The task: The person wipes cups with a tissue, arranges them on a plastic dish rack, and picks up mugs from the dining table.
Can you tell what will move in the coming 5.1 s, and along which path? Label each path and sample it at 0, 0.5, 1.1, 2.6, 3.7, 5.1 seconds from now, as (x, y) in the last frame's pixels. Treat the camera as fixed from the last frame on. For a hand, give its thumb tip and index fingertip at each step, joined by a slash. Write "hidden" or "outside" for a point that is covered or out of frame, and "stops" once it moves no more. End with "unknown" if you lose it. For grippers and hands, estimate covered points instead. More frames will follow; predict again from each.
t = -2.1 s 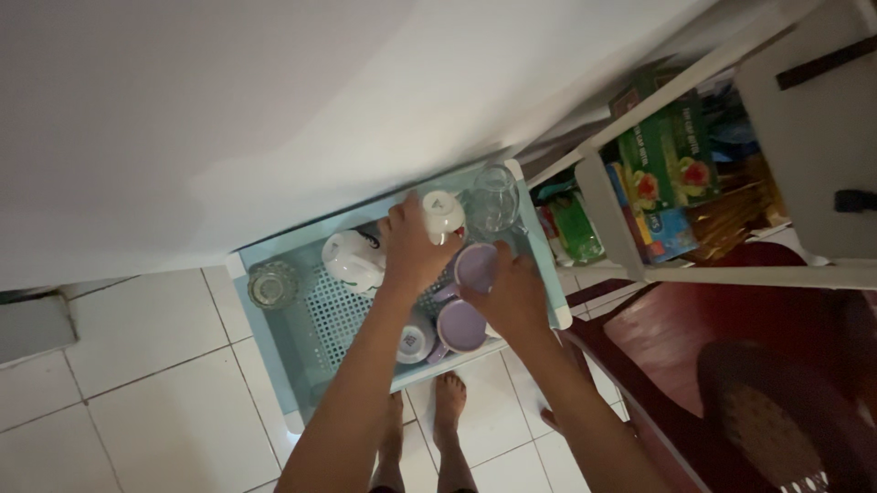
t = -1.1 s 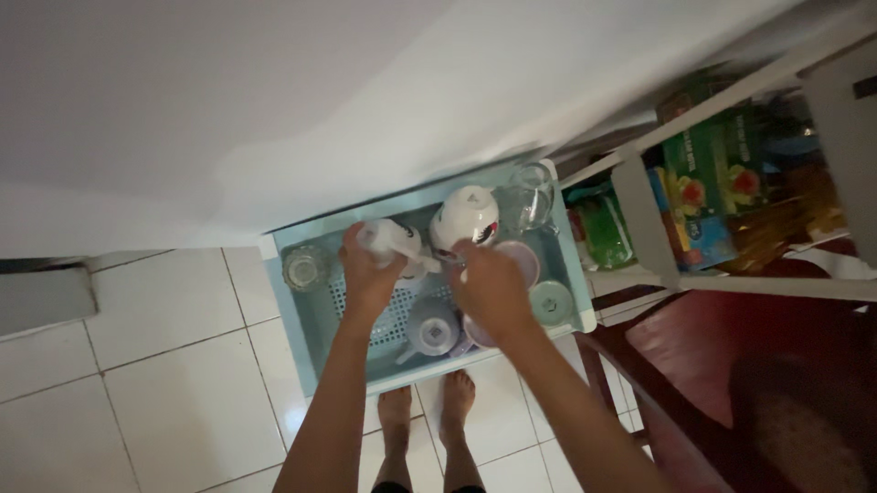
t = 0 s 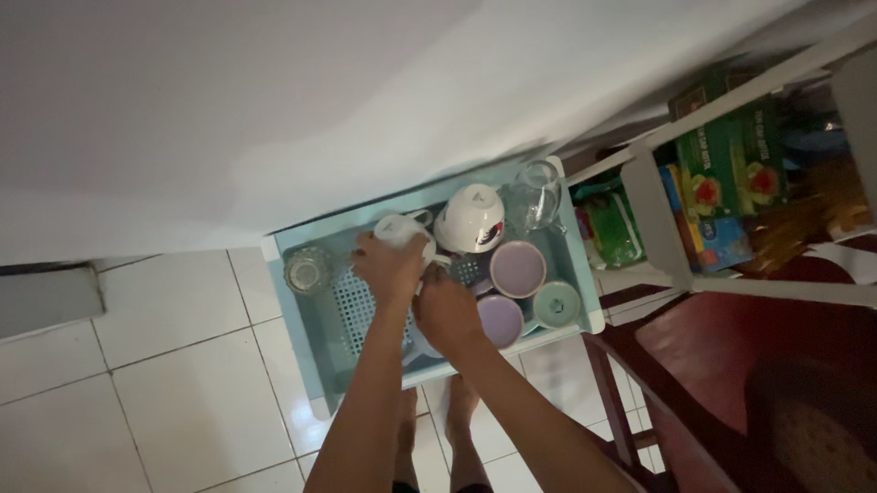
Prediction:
white teacup with red flower print: (403, 236) (399, 246) (394, 264) (407, 263) (390, 251) (401, 251)
left hand: (423, 238)/(368, 236) (427, 244)/(376, 244) (420, 263)/(365, 258) (427, 279)/(390, 245) (408, 273)/(373, 228) (418, 277)/(386, 227)
right hand: (420, 297)/(431, 280) (438, 298)/(440, 275) (449, 295)/(447, 298) (461, 261)/(459, 236) (427, 265)/(446, 273) (414, 291)/(421, 258)

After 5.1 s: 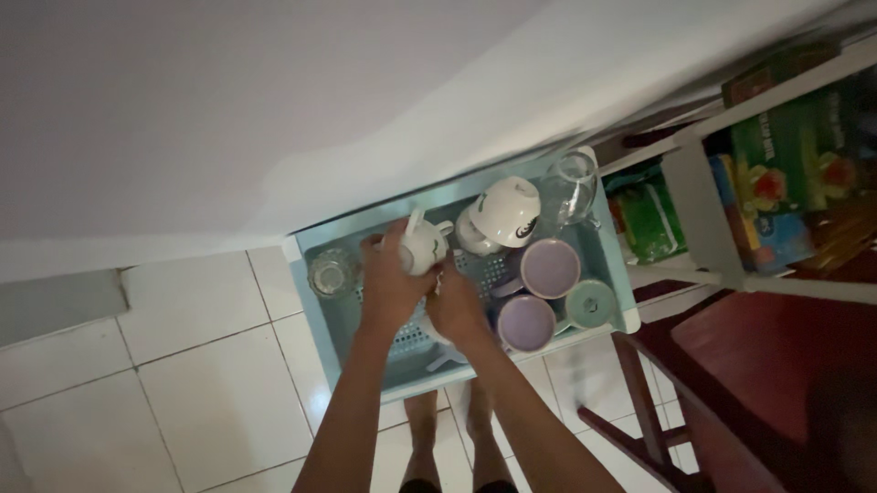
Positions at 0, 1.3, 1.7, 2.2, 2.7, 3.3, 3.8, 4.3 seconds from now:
white teacup with red flower print: (421, 245) (425, 242) (441, 233) (443, 226) (435, 227) (433, 226) (433, 230) (436, 235)
crumpled white tissue: hidden (439, 294) (434, 298) (429, 303) (430, 306) (438, 308) (446, 311) (446, 316)
left hand: (438, 272)/(406, 220) (439, 273)/(415, 212) (452, 271)/(435, 205) (455, 260)/(431, 184) (450, 258)/(421, 193) (444, 263)/(412, 191) (453, 264)/(401, 200) (459, 265)/(404, 211)
right hand: (433, 286)/(440, 252) (440, 267)/(434, 245) (441, 271)/(433, 255) (441, 275)/(428, 258) (436, 277)/(434, 252) (443, 276)/(448, 253) (451, 282)/(456, 249) (450, 282)/(469, 236)

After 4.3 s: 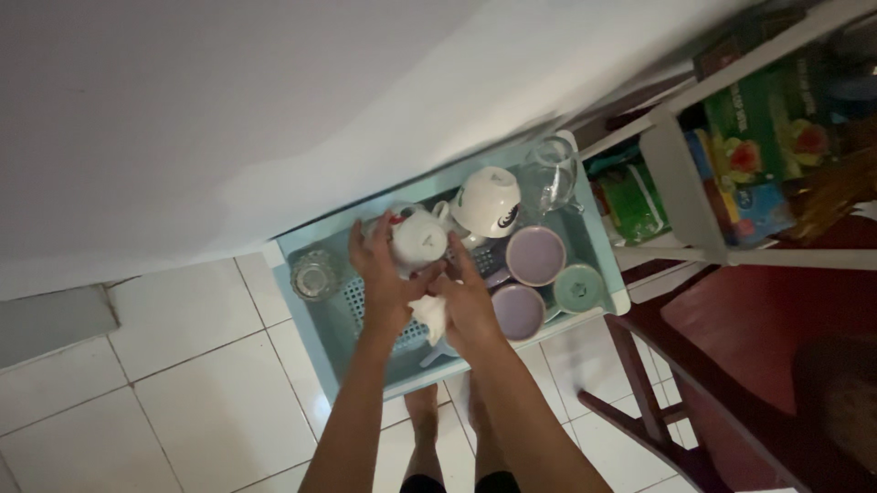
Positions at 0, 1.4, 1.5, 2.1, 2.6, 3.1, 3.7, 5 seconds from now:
white teacup with red flower print: (417, 237) (404, 245) (404, 244) (411, 253) (414, 251) (439, 228) (449, 213) (444, 213)
small white teacup: hidden (408, 284) (406, 283) (414, 291) (418, 290) (410, 264) (419, 257) (417, 256)
crumpled white tissue: (430, 316) (464, 275) (464, 272) (469, 279) (471, 280) (511, 272) (521, 253) (518, 255)
left hand: (441, 265)/(383, 214) (432, 276)/(378, 242) (430, 275)/(376, 240) (438, 283)/(378, 243) (436, 283)/(399, 242) (441, 275)/(383, 254) (444, 271)/(391, 243) (397, 289)/(432, 252)
right hand: (432, 282)/(449, 237) (405, 247)/(418, 207) (404, 247)/(417, 209) (411, 254)/(427, 221) (412, 254)/(427, 218) (447, 228)/(464, 193) (456, 213)/(473, 180) (455, 213)/(462, 181)

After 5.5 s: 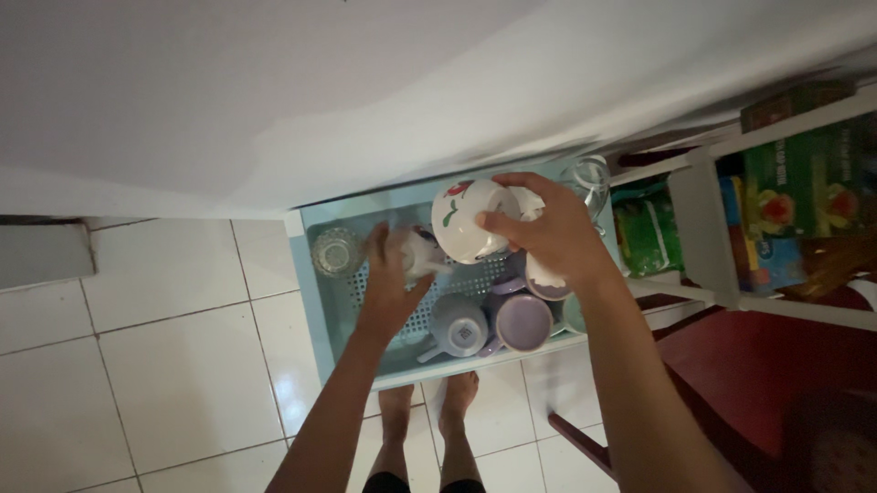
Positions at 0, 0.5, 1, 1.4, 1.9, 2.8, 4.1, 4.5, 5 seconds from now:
white teacup with red flower print: (473, 219) (469, 220) (433, 226) (424, 233) (420, 236) (430, 222) hidden hidden hidden
crumpled white tissue: (544, 271) (542, 270) (493, 256) (459, 254) (449, 255) hidden outside outside outside
left hand: (431, 275)/(401, 226) (444, 277)/(431, 220) (446, 269)/(401, 222) (445, 270)/(399, 217) (443, 271)/(387, 218) (422, 295)/(389, 258) outside outside outside
right hand: (483, 221)/(491, 187) (480, 222)/(489, 184) (435, 229)/(451, 184) (414, 231)/(431, 195) (403, 222)/(441, 205) (481, 262)/(488, 252) outside outside outside

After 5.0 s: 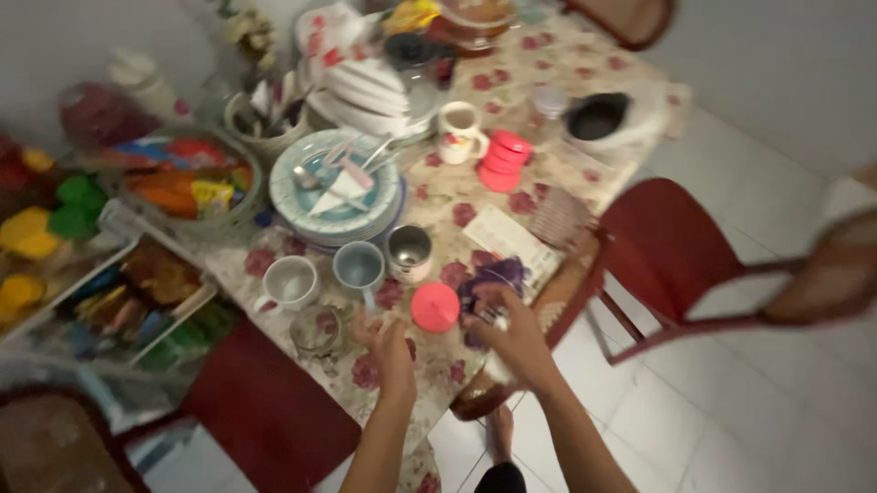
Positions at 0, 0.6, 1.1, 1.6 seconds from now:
crumpled white tissue: (499, 359) (433, 293) (473, 288) (383, 456)
light blue mug: (359, 268) (334, 286) (348, 302) outside
cream mug with steel interior: (408, 253) (385, 263) (441, 242) (325, 402)
left hand: (402, 321)/(370, 310) (342, 321)/(357, 314) (346, 350)/(363, 332) outside
right hand: (470, 323)/(474, 298) (390, 290)/(385, 245) (427, 272)/(433, 217) (350, 435)/(328, 407)

